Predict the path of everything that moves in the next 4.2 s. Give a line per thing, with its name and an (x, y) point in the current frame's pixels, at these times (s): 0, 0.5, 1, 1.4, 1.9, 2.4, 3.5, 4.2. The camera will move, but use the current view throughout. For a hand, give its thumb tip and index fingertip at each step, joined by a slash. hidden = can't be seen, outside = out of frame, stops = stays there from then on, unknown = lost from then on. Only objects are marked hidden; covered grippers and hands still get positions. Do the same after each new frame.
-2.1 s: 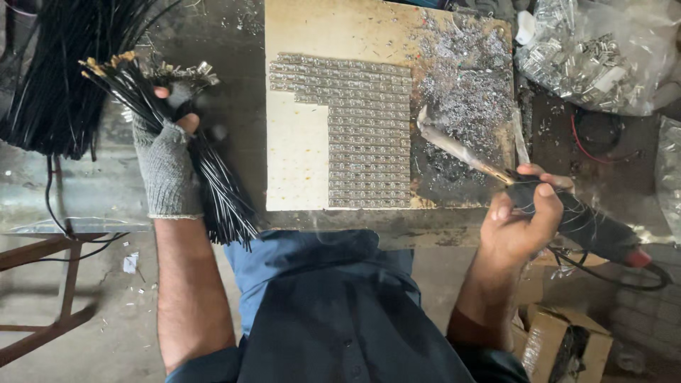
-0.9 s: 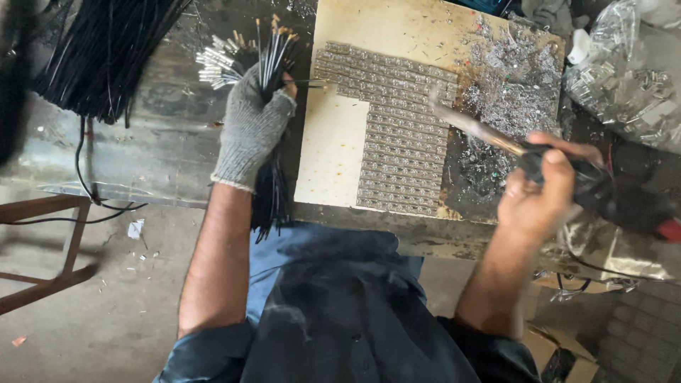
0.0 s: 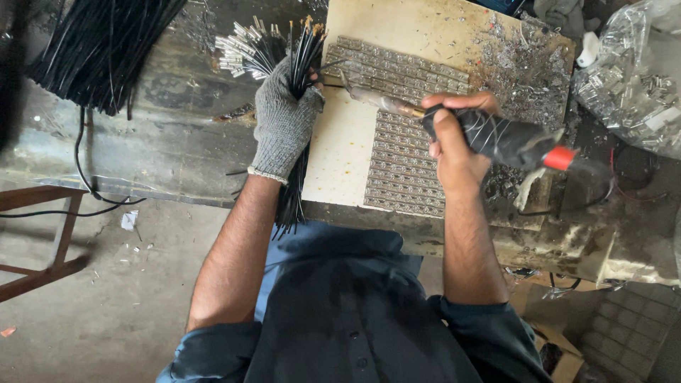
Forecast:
soldering iron with black taped handle: (468, 129) (602, 179) (631, 203) (608, 160) (535, 104) (478, 155) (634, 195) (597, 155)
bundle of black wires with metal terminals: (295, 101) (298, 86) (314, 113) (316, 97) (323, 92) (324, 95) (330, 117) (334, 110)
left hand: (320, 82)/(316, 62) (313, 62)/(311, 31) (342, 100)/(344, 93) (342, 76)/(343, 67) (352, 72)/(342, 45) (351, 80)/(344, 52) (355, 103)/(365, 88) (367, 96)/(365, 80)
right hand: (442, 114)/(459, 106) (591, 154)/(599, 145) (610, 178)/(620, 173) (593, 140)/(608, 128) (506, 89)/(517, 79) (442, 142)/(462, 129) (615, 171)/(626, 169) (575, 134)/(588, 124)

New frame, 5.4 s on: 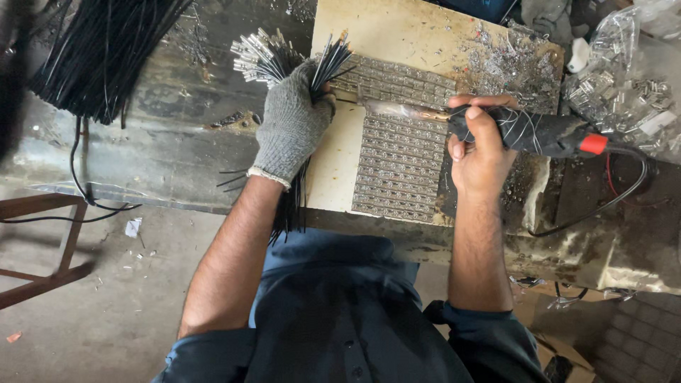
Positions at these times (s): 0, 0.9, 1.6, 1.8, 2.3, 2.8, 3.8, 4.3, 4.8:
soldering iron with black taped handle: (500, 127) (501, 165) (591, 214) (594, 213) (497, 106) (441, 77) (606, 218) (588, 210) (560, 165)
bundle of black wires with metal terminals: (300, 112) (305, 113) (257, 130) (246, 123) (251, 100) (255, 102) (206, 104) (248, 125) (261, 107)
left hand: (326, 90)/(318, 65) (326, 99)/(319, 79) (281, 111)/(282, 97) (270, 100)/(273, 88) (278, 76)/(270, 64) (278, 78)/(269, 57) (238, 85)/(236, 64) (275, 105)/(277, 91) (288, 86)/(289, 76)
right hand: (474, 112)/(485, 102) (484, 143)/(498, 134) (569, 189)/(585, 182) (572, 190)/(590, 185) (472, 91)/(481, 80) (412, 68)/(421, 57) (601, 198)/(623, 184) (565, 187)/(583, 184) (542, 148)/(554, 136)

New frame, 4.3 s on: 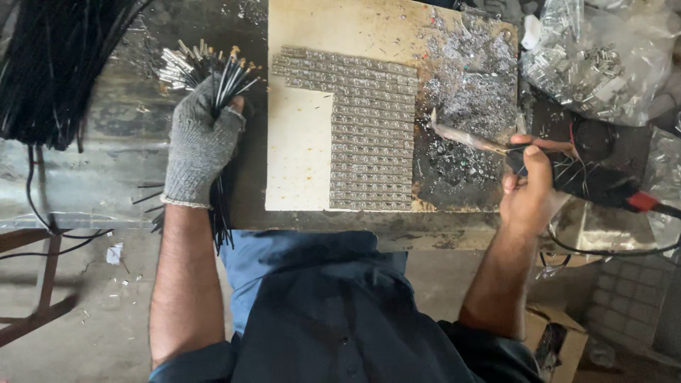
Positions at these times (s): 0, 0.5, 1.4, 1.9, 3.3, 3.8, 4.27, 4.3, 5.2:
soldering iron with black taped handle: (555, 170) (523, 128) (412, 72) (446, 107) (528, 152) (483, 102) (437, 78) (436, 78) (436, 118)
bundle of black wires with metal terminals: (212, 123) (225, 104) (230, 99) (233, 103) (231, 127) (230, 113) (244, 104) (244, 105) (249, 107)
left hand: (238, 100)/(238, 86) (250, 80)/(249, 69) (255, 79)/(237, 45) (256, 84)/(233, 51) (264, 120)/(263, 101) (258, 77)/(257, 63) (266, 77)/(254, 59) (265, 79)/(255, 61) (266, 81)/(248, 53)
right hand: (532, 150)/(548, 145) (505, 114)/(514, 101) (381, 64)/(392, 54) (425, 88)/(432, 76) (506, 132)/(515, 124) (457, 85)/(467, 75) (409, 66)/(419, 55) (407, 66)/(416, 54) (404, 96)/(420, 85)

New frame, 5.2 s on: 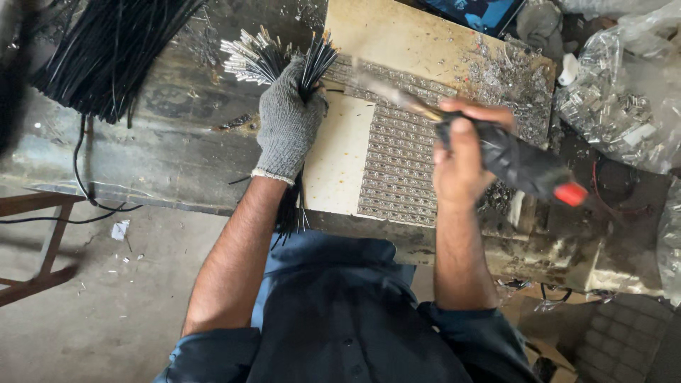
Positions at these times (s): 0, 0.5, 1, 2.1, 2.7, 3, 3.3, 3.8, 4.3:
soldering iron with black taped handle: (484, 145) (602, 232) (586, 217) (479, 121) (533, 168) (602, 232) (586, 221) (586, 221) (587, 216)
bundle of black wires with metal terminals: (297, 110) (246, 123) (275, 134) (310, 105) (310, 108) (238, 120) (295, 150) (287, 143) (302, 141)
left hand: (317, 87)/(305, 59) (267, 111)/(267, 93) (300, 118)/(306, 111) (337, 91)/(330, 57) (336, 94)/(331, 60) (261, 102)/(265, 89) (325, 136)/(324, 113) (312, 120)/(318, 101) (332, 121)/(327, 101)
right hand: (456, 120)/(472, 111) (592, 204)/(607, 196) (568, 193)/(584, 188) (449, 105)/(463, 99) (517, 147)/(528, 137) (596, 210)/(607, 203) (568, 200)/(576, 195) (570, 197)/(581, 194) (574, 194)/(587, 186)

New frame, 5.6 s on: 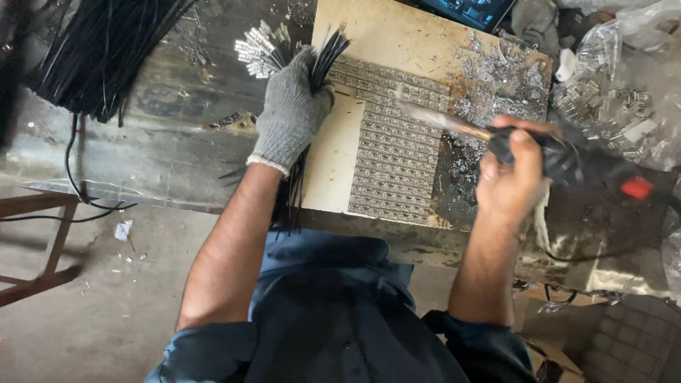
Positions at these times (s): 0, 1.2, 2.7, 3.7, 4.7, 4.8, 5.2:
soldering iron with black taped handle: (543, 154) (511, 148) (499, 103) (439, 96) (579, 220) (584, 218) (515, 130)
bundle of black wires with metal terminals: (300, 104) (309, 103) (259, 90) (265, 93) (239, 106) (247, 101) (266, 90)
left hand: (327, 81)/(315, 52) (331, 92)/(326, 66) (285, 64)/(283, 47) (289, 69)/(271, 38) (271, 87)/(273, 71) (277, 83)/(279, 67) (291, 70)/(296, 60)
right hand: (522, 137)/(528, 125) (495, 125)/(507, 117) (476, 83)/(482, 74) (408, 78)/(420, 70) (562, 192)/(573, 191) (572, 195)/(579, 188) (493, 110)/(500, 102)

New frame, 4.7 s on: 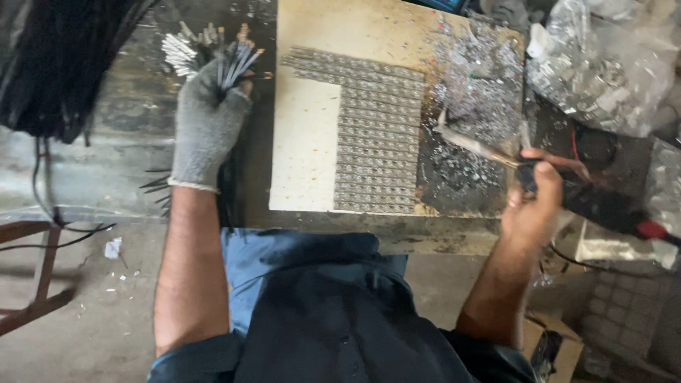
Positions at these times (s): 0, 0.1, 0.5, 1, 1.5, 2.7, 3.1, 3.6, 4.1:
soldering iron with black taped handle: (566, 190) (571, 187) (496, 106) (431, 59) (417, 87) (567, 182) (489, 81) (416, 44) (404, 60)
bundle of black wires with metal terminals: (216, 109) (224, 102) (242, 89) (246, 87) (247, 89) (209, 99) (231, 80) stops
left hand: (246, 85)/(246, 69) (252, 81)/(252, 64) (265, 66)/(269, 55) (268, 68)/(268, 59) (268, 71)/(271, 56) (235, 80)/(240, 66) (253, 51)/(241, 26) (255, 55)/(247, 36) (256, 59)/(247, 39)
right hand: (548, 164)/(558, 162) (557, 166)/(563, 159) (472, 88)/(479, 79) (402, 47)/(409, 38) (385, 72)/(397, 64) (548, 155)/(562, 147) (464, 64)/(469, 52) (387, 30)/(392, 21) (376, 46)/(385, 36)

